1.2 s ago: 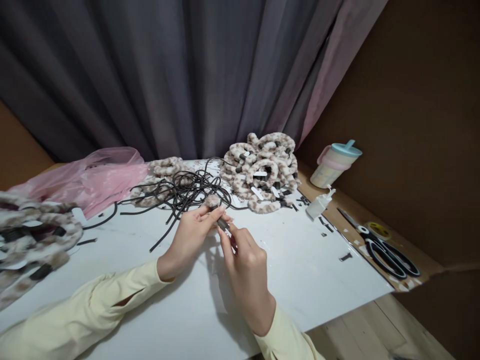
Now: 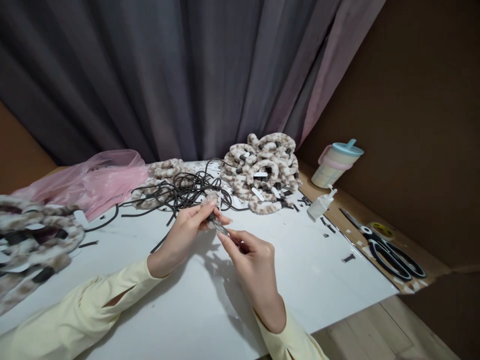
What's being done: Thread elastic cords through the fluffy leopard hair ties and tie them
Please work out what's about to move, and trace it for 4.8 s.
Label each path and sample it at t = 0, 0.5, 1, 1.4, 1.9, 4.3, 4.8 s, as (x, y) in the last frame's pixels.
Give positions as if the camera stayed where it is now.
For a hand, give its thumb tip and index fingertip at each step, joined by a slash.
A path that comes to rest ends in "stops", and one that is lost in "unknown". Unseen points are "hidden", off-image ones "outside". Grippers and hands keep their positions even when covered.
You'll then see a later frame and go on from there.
small thread snips: (222, 230) (219, 232) (223, 231) (268, 238) (286, 234) hidden (286, 228)
fluffy leopard hair tie: (211, 204) (212, 207) (208, 205) (225, 197) (278, 127) hidden hidden
fluffy leopard hair tie: hidden hidden hidden hidden hidden (179, 131) (177, 254)
fluffy leopard hair tie: hidden hidden hidden hidden hidden (165, 127) (159, 265)
left hand: (219, 202)/(222, 215) (220, 209)/(226, 220) (217, 200)/(217, 213) (206, 211)/(211, 214) (269, 145)/(268, 139) (161, 256)/(165, 262) (163, 253)/(172, 252)
right hand: (224, 235)/(222, 243) (225, 236)/(219, 241) (226, 237)/(224, 229) (266, 243)/(275, 230) (290, 237)/(300, 228) (166, 111)/(166, 113) unknown

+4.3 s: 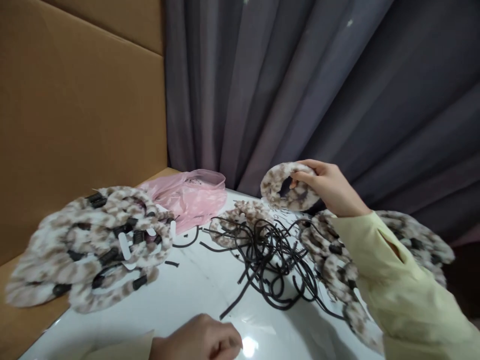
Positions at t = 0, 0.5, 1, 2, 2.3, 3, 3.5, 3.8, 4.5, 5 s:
fluffy leopard hair tie: (289, 187) outside outside (302, 316) (301, 298) (306, 299) (309, 311) (313, 314) (333, 299) (354, 317)
fluffy leopard hair tie: (283, 184) outside (191, 340) (238, 348) (254, 350) stops
black elastic cord: hidden hidden hidden (375, 354) (308, 311) (383, 312) (340, 303) (332, 301) (364, 319) (370, 335)
left hand: (238, 350)/(235, 354) outside/(252, 355) (214, 313)/(208, 316) unknown

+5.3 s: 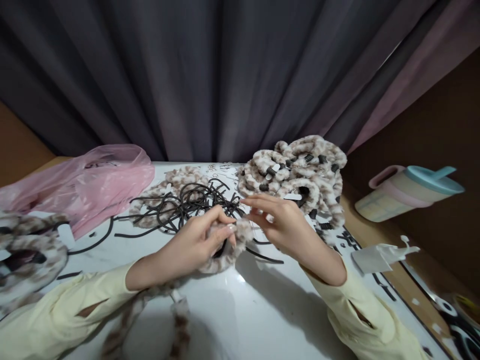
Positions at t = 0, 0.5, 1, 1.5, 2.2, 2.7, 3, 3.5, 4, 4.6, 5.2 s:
fluffy leopard hair tie: (227, 247) (220, 236) (225, 233) (228, 227) (244, 244) (246, 252) (252, 260) (256, 266) (243, 247) (234, 229) (224, 219)
black elastic cord: (253, 252) (226, 229) (227, 230) (237, 230) (251, 255) (254, 248) (249, 238) (246, 258) (243, 245) (234, 236) (224, 220)
left hand: (235, 227)/(233, 232) (225, 215)/(219, 215) (225, 215)/(223, 211) (222, 225)/(227, 228) (231, 259)/(252, 260) (234, 264)/(239, 266) (241, 275)/(238, 276) (238, 290)/(238, 288) (236, 270)/(245, 255) (231, 219)/(230, 227) (224, 194)/(218, 208)
right hand: (249, 212)/(237, 208) (227, 229)/(229, 243) (230, 222)/(236, 241) (244, 228)/(258, 243) (242, 238)/(260, 249) (261, 251)/(258, 252) (260, 230)/(247, 217) (253, 288)/(253, 281) (247, 245)/(256, 263) (246, 221)/(241, 229) (229, 233)/(222, 226)

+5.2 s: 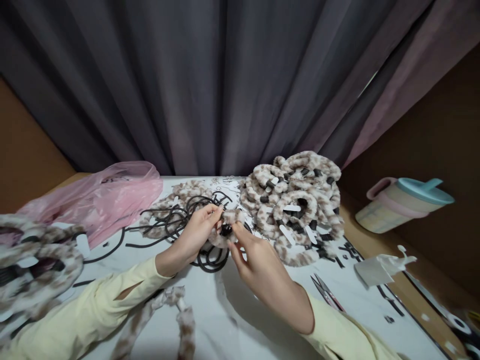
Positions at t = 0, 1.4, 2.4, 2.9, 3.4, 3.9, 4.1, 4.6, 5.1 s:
fluffy leopard hair tie: (227, 229) (233, 237) (238, 246) (230, 243) (225, 239) (225, 244) (227, 242) (226, 223) (229, 225)
black elastic cord: (227, 230) (236, 236) (239, 229) (229, 232) (229, 235) (228, 234) (229, 234) (224, 227) (227, 227)
left hand: (227, 206)/(222, 219) (230, 221)/(230, 228) (233, 230)/(236, 240) (227, 216)/(226, 227) (227, 206)/(219, 219) (232, 209)/(223, 225) (235, 214)/(227, 222) (222, 201)/(214, 217) (237, 201)/(228, 210)
right hand: (232, 242)/(225, 235) (259, 242)/(240, 240) (247, 231)/(230, 225) (232, 232)/(235, 240) (243, 234)/(233, 214) (235, 226)/(229, 210) (238, 225)/(234, 208) (225, 241)/(220, 226) (230, 219)/(236, 233)

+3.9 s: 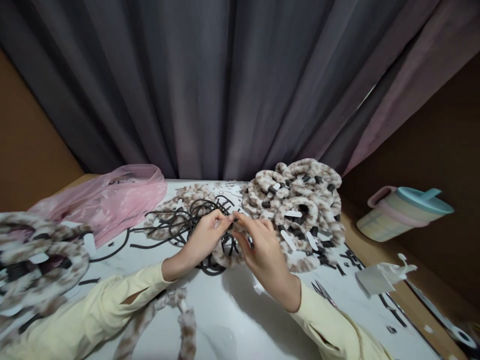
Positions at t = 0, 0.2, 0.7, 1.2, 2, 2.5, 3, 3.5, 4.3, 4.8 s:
fluffy leopard hair tie: (228, 247) (230, 245) (229, 226) (232, 228) (247, 229) (250, 232) (241, 221) (242, 235) (242, 241) (247, 244)
black elastic cord: (231, 237) (232, 237) (227, 230) (230, 230) (243, 248) (242, 243) (236, 236) (250, 246) (249, 240) (250, 233)
left hand: (236, 213)/(226, 228) (239, 218)/(230, 226) (226, 205)/(217, 220) (241, 205)/(231, 213) (251, 213)/(242, 224) (247, 219)/(246, 226) (238, 206)/(241, 209) (242, 214)/(239, 226) (247, 219)/(239, 229) (250, 229)/(246, 236)
right hand: (239, 229)/(233, 214) (241, 228)/(237, 212) (228, 244)/(223, 230) (233, 223)/(239, 236) (243, 222)/(243, 235) (230, 236)/(236, 249) (236, 224)/(240, 245) (254, 224)/(250, 237) (255, 215)/(249, 205) (248, 237)/(257, 252)

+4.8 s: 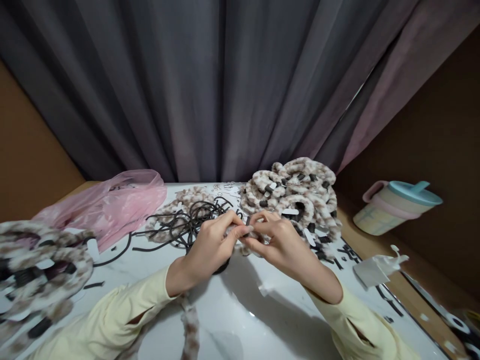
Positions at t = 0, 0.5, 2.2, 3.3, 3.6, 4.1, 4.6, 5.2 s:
fluffy leopard hair tie: (244, 241) (238, 236) (236, 233) (239, 223) (238, 226) (240, 238) (236, 249) (230, 236)
black elastic cord: (247, 230) (240, 234) (232, 235) (227, 238) (228, 235) (241, 241) (239, 229) (229, 229)
left hand: (246, 226)/(243, 234) (241, 221)/(233, 231) (241, 215)/(229, 226) (233, 213)/(231, 219) (232, 216)/(229, 224) (235, 221)/(231, 231) (241, 223)/(232, 233) (232, 201)/(219, 217)
right hand: (245, 234)/(254, 248) (245, 230)/(243, 237) (240, 228)/(242, 241) (225, 228)/(242, 241) (225, 230)/(231, 246) (256, 233)/(246, 237) (252, 227)/(245, 235) (239, 233)/(228, 221)

